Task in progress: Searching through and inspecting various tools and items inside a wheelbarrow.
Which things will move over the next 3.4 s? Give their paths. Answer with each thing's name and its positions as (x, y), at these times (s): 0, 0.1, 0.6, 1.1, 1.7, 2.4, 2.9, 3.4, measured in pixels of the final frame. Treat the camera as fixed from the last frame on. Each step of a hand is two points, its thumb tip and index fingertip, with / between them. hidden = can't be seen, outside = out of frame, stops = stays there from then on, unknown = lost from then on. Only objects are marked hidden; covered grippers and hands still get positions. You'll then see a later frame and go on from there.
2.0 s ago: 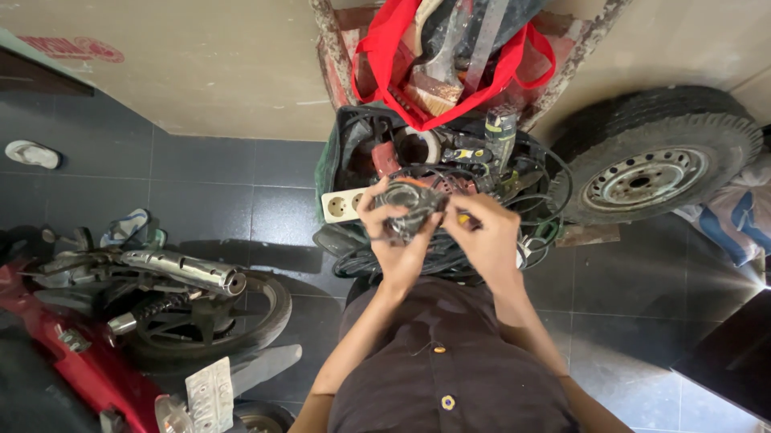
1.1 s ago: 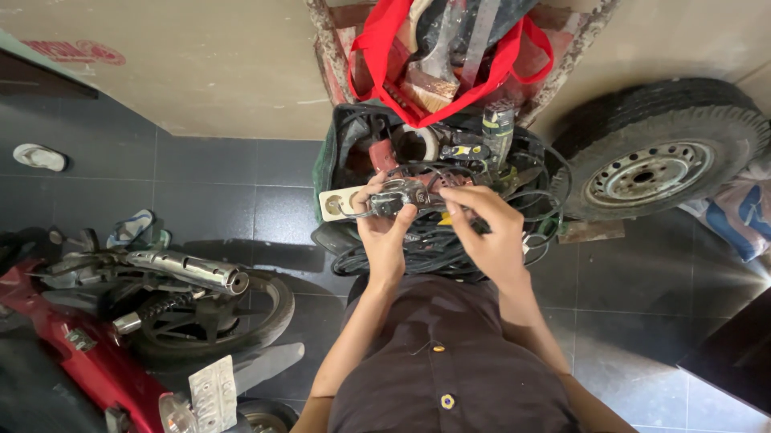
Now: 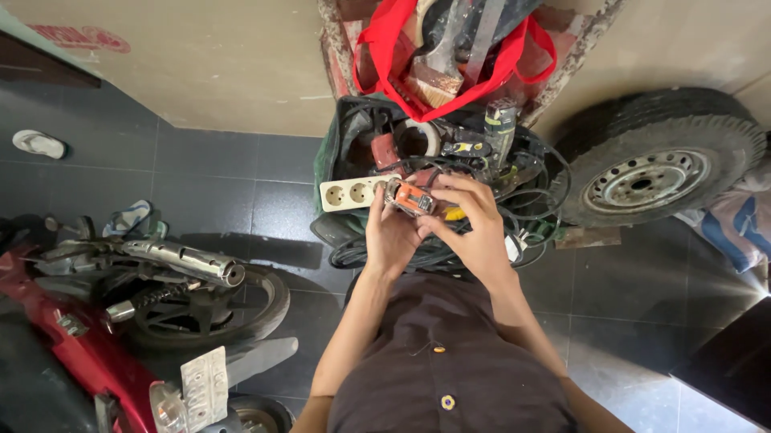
black and orange tape measure: (411, 198) (413, 200) (420, 228) (420, 229) (419, 212) (415, 202) (418, 216) (420, 222)
left hand: (377, 189)/(416, 177) (377, 189)/(420, 180) (397, 202)/(437, 208) (404, 199)/(432, 204) (401, 186)/(433, 194) (401, 200)/(395, 185) (383, 205)/(387, 194) (407, 221)/(410, 213)
right hand: (425, 221)/(439, 194) (428, 220)/(438, 194) (429, 252)/(434, 192) (419, 258)/(424, 205) (422, 228)/(424, 183) (420, 222)/(432, 182) (433, 230)/(444, 199) (427, 229)/(435, 200)

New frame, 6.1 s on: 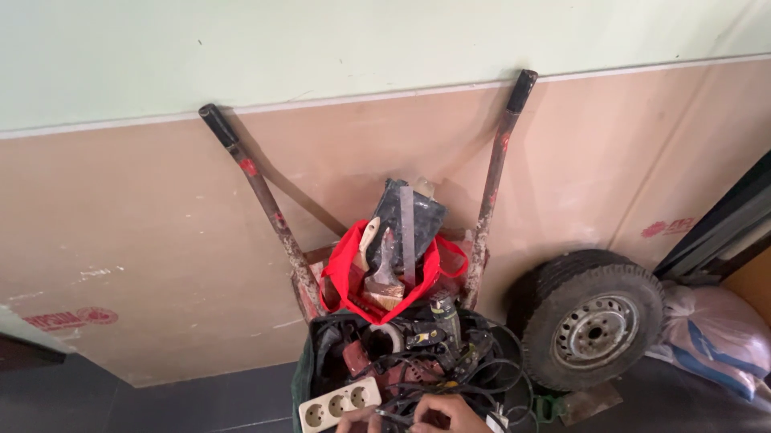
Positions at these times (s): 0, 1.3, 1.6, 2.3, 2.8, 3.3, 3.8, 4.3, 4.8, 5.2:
black and orange tape measure: (398, 421) outside outside outside (405, 429) (408, 432) (405, 432) (407, 431) (403, 420) (401, 420)
right hand: (416, 426)/(421, 422) (411, 428)/(413, 424) (411, 429)/(408, 431) (413, 417)/(410, 416) (405, 426)/(401, 416) (407, 418)/(405, 422) (401, 421)/(398, 421) (402, 416)/(399, 414) (405, 409)/(400, 393) (401, 410)/(396, 399)

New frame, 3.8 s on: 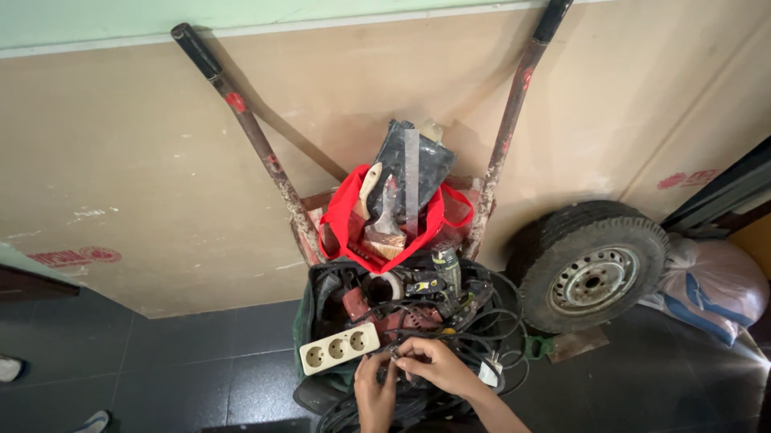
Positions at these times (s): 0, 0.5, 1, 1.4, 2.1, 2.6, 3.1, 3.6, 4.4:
left hand: (393, 360)/(391, 355) (399, 361)/(392, 347) (396, 353)/(392, 345) (390, 351)/(385, 340) (402, 355)/(397, 344) (385, 349)/(378, 345) stops
right hand: (400, 363)/(397, 362) (402, 358)/(399, 356) (406, 353)/(401, 337) (402, 354)/(397, 344) (412, 344)/(406, 336) (409, 350)/(403, 342) (405, 360)/(395, 350) (396, 349)/(392, 340) (400, 360)/(392, 351)

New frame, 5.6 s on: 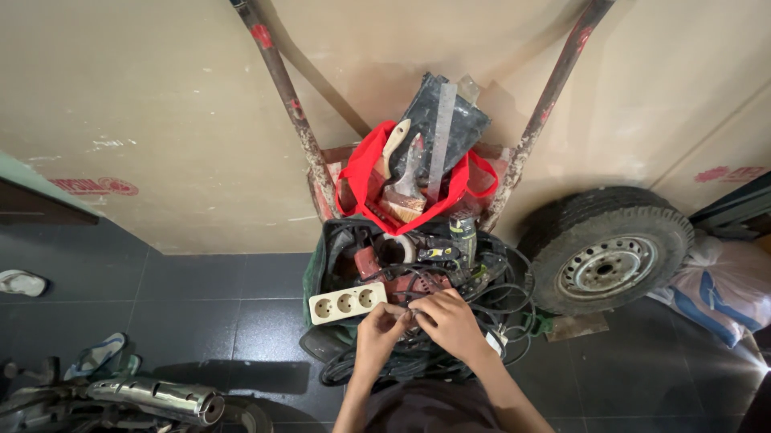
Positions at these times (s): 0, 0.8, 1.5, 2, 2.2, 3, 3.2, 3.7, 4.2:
left hand: (407, 316)/(404, 315) (400, 318)/(401, 318) (405, 327)/(408, 319) (401, 316)/(402, 306) (398, 313)/(397, 303) (392, 311)/(393, 301) (387, 311)/(386, 300) (391, 318)/(391, 309) (399, 330)/(397, 319)
right hand: (416, 315)/(415, 307) (413, 323)/(407, 311) (414, 324)/(417, 313) (410, 317)/(414, 309) (407, 317)/(408, 306) (401, 330)/(404, 302) (404, 327)/(405, 308) (408, 326)/(402, 319) (410, 330)/(402, 319)

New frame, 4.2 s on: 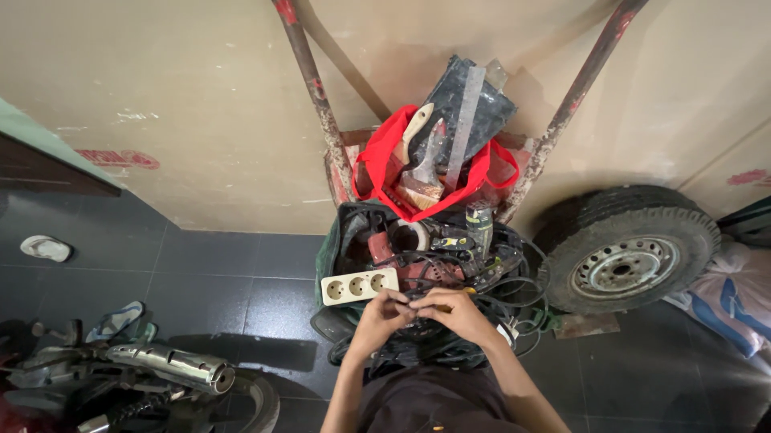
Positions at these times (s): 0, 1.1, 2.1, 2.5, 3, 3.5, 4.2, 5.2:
black and orange tape measure: (418, 325) (416, 325) (413, 316) (420, 316) (421, 310) (421, 309) (421, 303) (426, 294)
left hand: (410, 314)/(408, 303) (410, 320)/(409, 307) (408, 311)/(405, 309) (413, 310)/(411, 295) (430, 329)/(413, 288) (433, 324)/(414, 293) (421, 317)/(414, 302) (419, 308)/(413, 291)
right hand: (421, 314)/(414, 303) (420, 321)/(416, 316) (428, 311)/(423, 296) (431, 310)/(435, 303) (436, 305)/(444, 302) (434, 300)/(446, 300) (447, 291)/(453, 258) (441, 307)/(441, 288)

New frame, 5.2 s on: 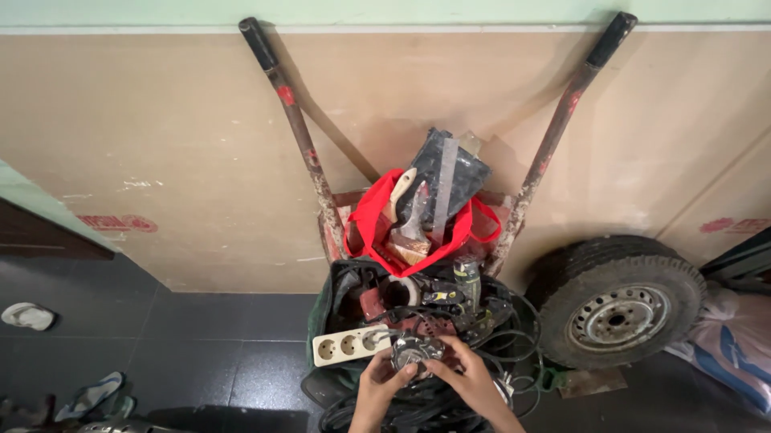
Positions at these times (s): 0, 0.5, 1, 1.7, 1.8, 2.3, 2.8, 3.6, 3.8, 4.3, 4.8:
black and orange tape measure: (416, 352) (441, 341) (434, 345) (420, 347) (418, 347) (414, 356) (421, 366) (409, 351) (405, 358) (417, 377) (419, 378)
left hand: (410, 368)/(404, 350) (420, 369)/(417, 346) (431, 367)/(429, 351) (425, 365)/(408, 346) (423, 366)/(404, 345) (422, 375)/(409, 350) (421, 382)/(417, 356) (418, 369)/(400, 345) (422, 367)/(405, 342) (427, 368)/(424, 363) (425, 367)/(421, 365)
right hand: (430, 365)/(430, 345) (462, 345)/(460, 334) (453, 353)/(453, 337) (438, 360)/(443, 330) (436, 356)/(440, 327) (415, 351)/(414, 321) (422, 355)/(421, 322) (433, 345)/(431, 342) (422, 353)/(420, 349) (434, 342)/(431, 326) (424, 411)/(427, 356)

